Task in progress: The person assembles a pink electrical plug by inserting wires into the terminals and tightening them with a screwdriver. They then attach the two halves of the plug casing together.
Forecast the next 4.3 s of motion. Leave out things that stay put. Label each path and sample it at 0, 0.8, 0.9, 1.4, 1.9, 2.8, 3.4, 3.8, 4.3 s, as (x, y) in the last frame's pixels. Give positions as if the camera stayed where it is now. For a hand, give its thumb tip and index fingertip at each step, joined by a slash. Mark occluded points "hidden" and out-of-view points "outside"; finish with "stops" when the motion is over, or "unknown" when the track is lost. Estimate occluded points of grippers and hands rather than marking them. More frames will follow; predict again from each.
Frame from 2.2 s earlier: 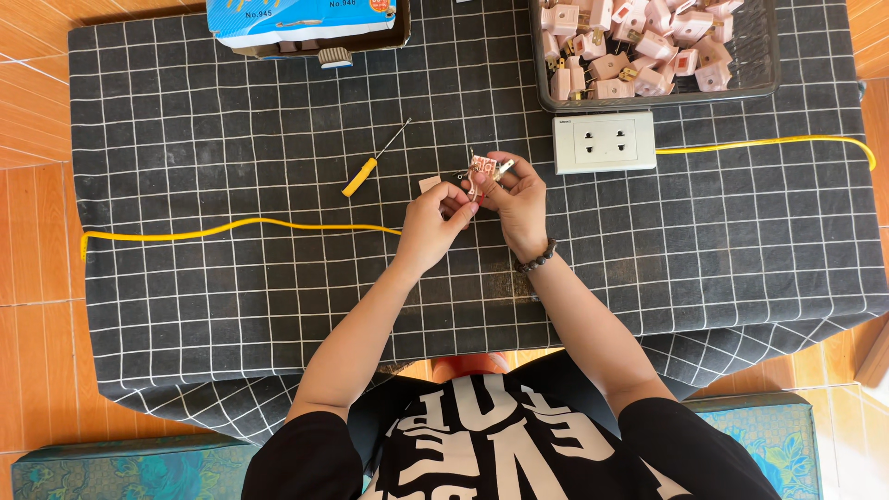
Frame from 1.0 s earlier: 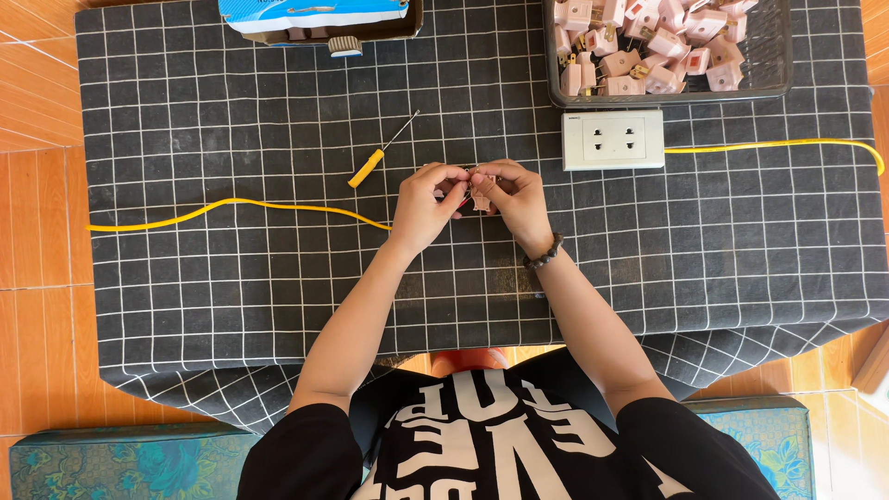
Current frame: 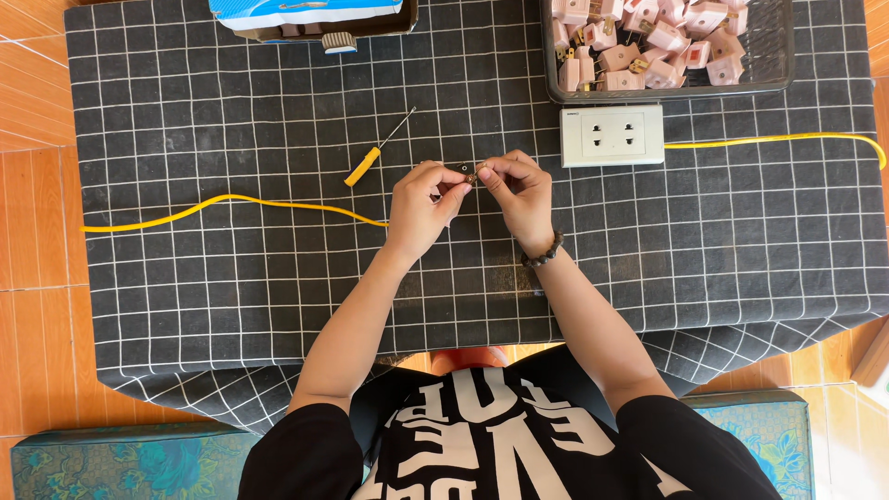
yellow cable with brass pins on its wire ends: (264, 201) (294, 206) (291, 201) (279, 199) (268, 185) (291, 225) (297, 189) (296, 244) (340, 279)
left hand: (467, 185)/(465, 181) (316, 212)/(320, 208) (274, 207)/(278, 203) outside/(31, 246) unknown
right hand: (479, 167)/(477, 165) (503, 161)/(496, 167) (505, 160)/(498, 167) (514, 156)/(506, 159) (530, 144)/(520, 146) (524, 143)/(516, 144) (528, 144)/(526, 146) (527, 147)/(524, 147) (533, 140)/(531, 142)

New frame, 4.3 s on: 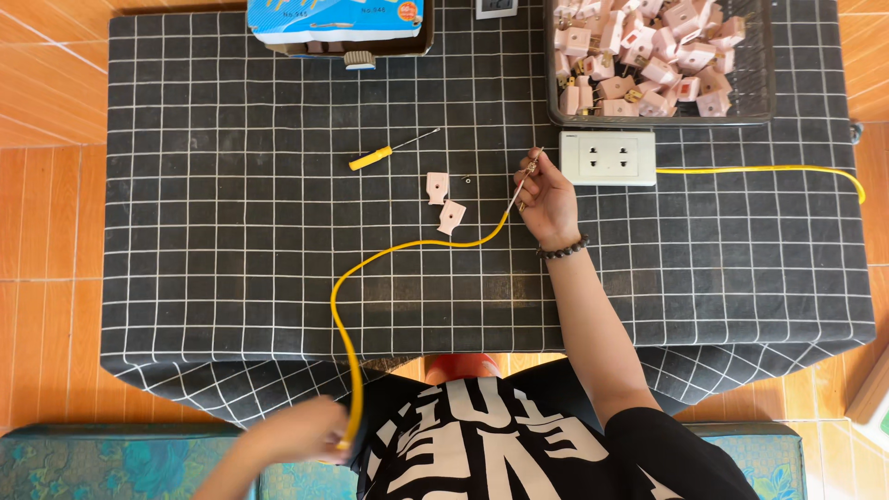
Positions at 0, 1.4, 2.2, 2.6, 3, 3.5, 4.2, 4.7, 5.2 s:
yellow cable with brass pins on its wire ends: (347, 274) (397, 279) (412, 291) (419, 286) (423, 290) (421, 284) (434, 295) (426, 294) (424, 293)
left hand: (342, 456)/(336, 453) (442, 196)/(458, 189) (471, 220)/(482, 208) (468, 187)/(468, 180) (455, 179)/(456, 181) (463, 186)/(466, 180) (491, 211)/(492, 208) (474, 200)/(474, 198) (470, 199)/(473, 196)
right hand: (538, 152)/(535, 154) (503, 191)/(489, 165) (471, 194)/(470, 194) (480, 188)/(476, 192) (475, 197)/(474, 200) (484, 186)/(479, 190) (559, 177)/(524, 152) (517, 174)/(497, 169) (499, 186)/(489, 187)

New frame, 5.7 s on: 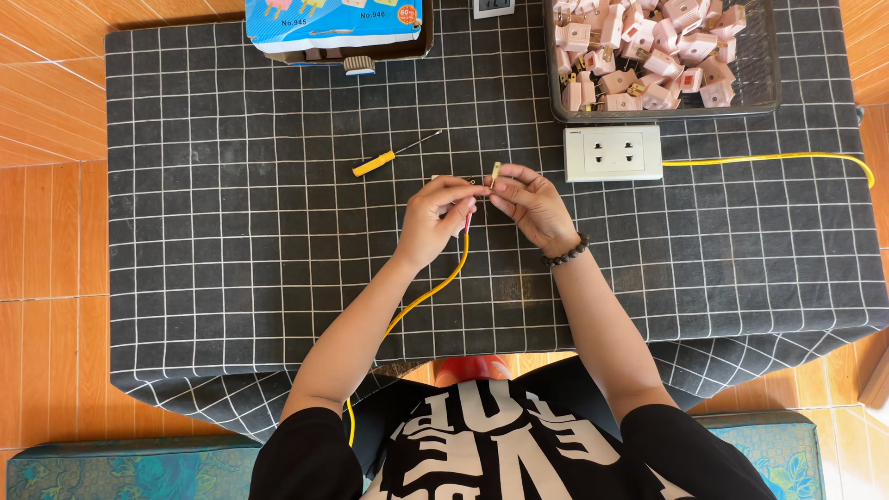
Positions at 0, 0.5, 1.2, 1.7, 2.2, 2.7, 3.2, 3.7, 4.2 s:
left hand: (471, 199)/(481, 187) (476, 205)/(474, 188) (475, 208)/(472, 196) (473, 212)/(473, 199) (469, 210)/(467, 199) (466, 203)/(463, 193) (473, 204)/(474, 199) (472, 205)/(475, 204) (469, 205)/(470, 208)
right hand: (499, 182)/(494, 168) (492, 181)/(485, 179) (486, 193)/(478, 193) (482, 198)/(475, 197) (477, 196)/(471, 193) (478, 199)/(475, 191) (488, 188)/(487, 184) (488, 188)/(488, 188) (475, 204)/(479, 200)

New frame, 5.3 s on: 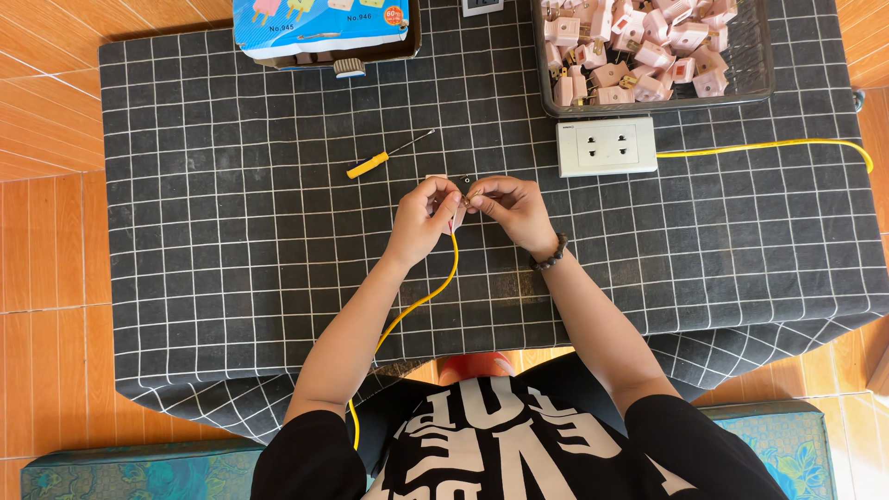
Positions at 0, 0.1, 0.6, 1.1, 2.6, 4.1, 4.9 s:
yellow cable with brass pins on its wire ends: (426, 299) (427, 298) (430, 303) (431, 314) (417, 300) (433, 318) (436, 318)
pink plug casing half: (436, 178) (436, 178) (436, 178) (436, 178) (436, 178) (427, 181) (414, 174)
left hand: (458, 193)/(460, 196) (460, 195)/(462, 198) (467, 202)/(467, 204) (447, 184)/(449, 188) (451, 192)/(456, 199) (421, 199)/(435, 168) (469, 215)/(458, 169)
right hand: (470, 196)/(469, 197) (472, 192)/(471, 194) (480, 184)/(476, 185) (477, 187)/(473, 187) (489, 176)/(478, 174) (479, 184)/(479, 182) (475, 189)/(456, 186)

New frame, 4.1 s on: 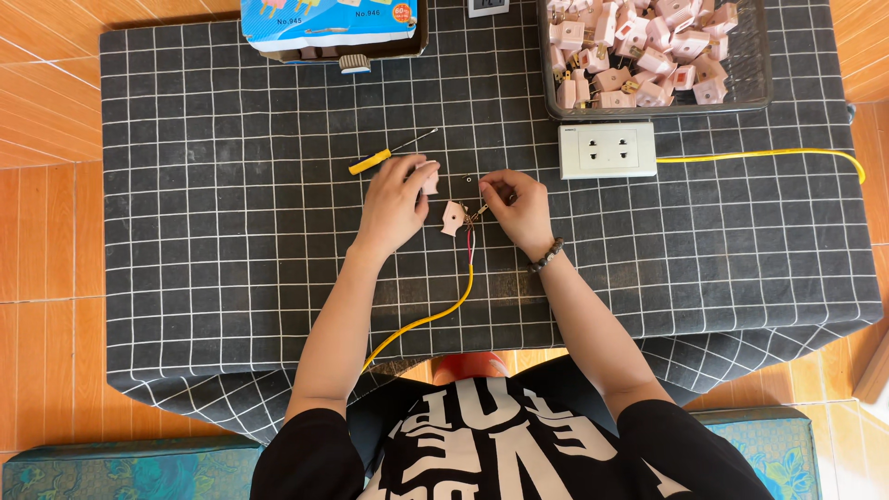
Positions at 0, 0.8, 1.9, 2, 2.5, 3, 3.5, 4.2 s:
yellow cable with brass pins on its wire ends: (432, 318) (435, 318) (427, 314) (424, 311) (422, 310) stops
pink plug casing half: (453, 218) (467, 205) (509, 169) (507, 170) (472, 199) (473, 200) (476, 200) (487, 195)
left hand: (423, 198)/(437, 168) (470, 215)/(461, 169) (467, 210)/(466, 202) (464, 203)/(464, 186) (455, 191)/(460, 179) (458, 198)/(460, 187) (444, 186)/(444, 187) (432, 181)/(432, 183)
right hand: (481, 185)/(481, 183) (478, 190)/(458, 187) (505, 165)/(499, 160) (503, 166)/(497, 161) (454, 212)/(457, 190) (451, 213)/(457, 189) (451, 214)/(454, 191) (459, 199)/(463, 190)

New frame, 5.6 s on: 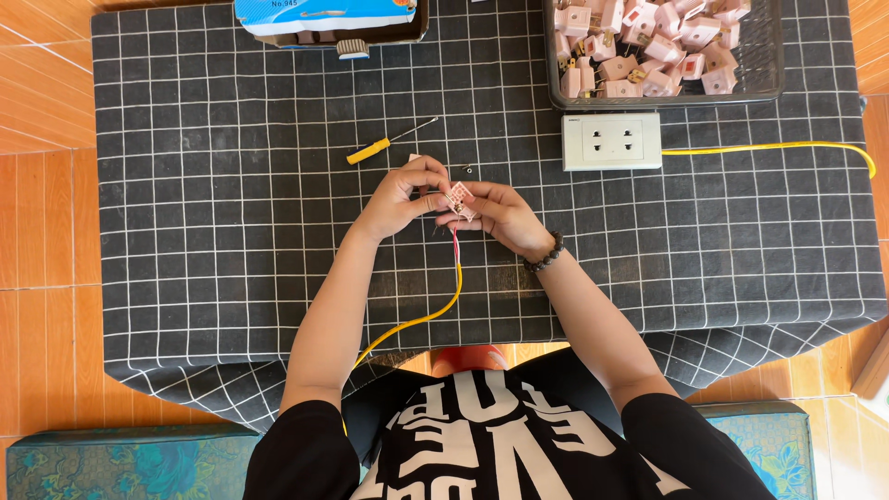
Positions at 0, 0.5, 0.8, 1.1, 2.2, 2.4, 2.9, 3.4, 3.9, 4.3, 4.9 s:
yellow cable with brass pins on its wire ends: (424, 319) (423, 319) (423, 318) (421, 319) (421, 310) (419, 310) (417, 310) (422, 321) (404, 301) (415, 303) (420, 317)
pink plug casing half: (461, 200) (463, 201) (466, 200) (465, 201) (469, 194) (465, 192) (462, 196) (470, 213) (449, 180) (451, 186) (458, 219)
left hand: (452, 201)/(451, 196) (449, 196)/(448, 193) (452, 194)/(451, 191) (452, 192)/(450, 189) (463, 188)/(467, 184) (458, 185)/(461, 183) (447, 184)/(454, 180) (458, 204)/(465, 205) (434, 174)/(442, 173) (443, 174)/(446, 175) (457, 202)/(455, 216)
right hand: (464, 198)/(443, 186) (467, 199)/(443, 187) (464, 196)/(443, 191) (465, 193)/(443, 193) (458, 200)/(476, 142) (456, 199)/(481, 142) (457, 198)/(442, 217) (466, 194)/(454, 199) (470, 194)/(462, 184) (478, 185)/(475, 168) (464, 191)/(459, 176)

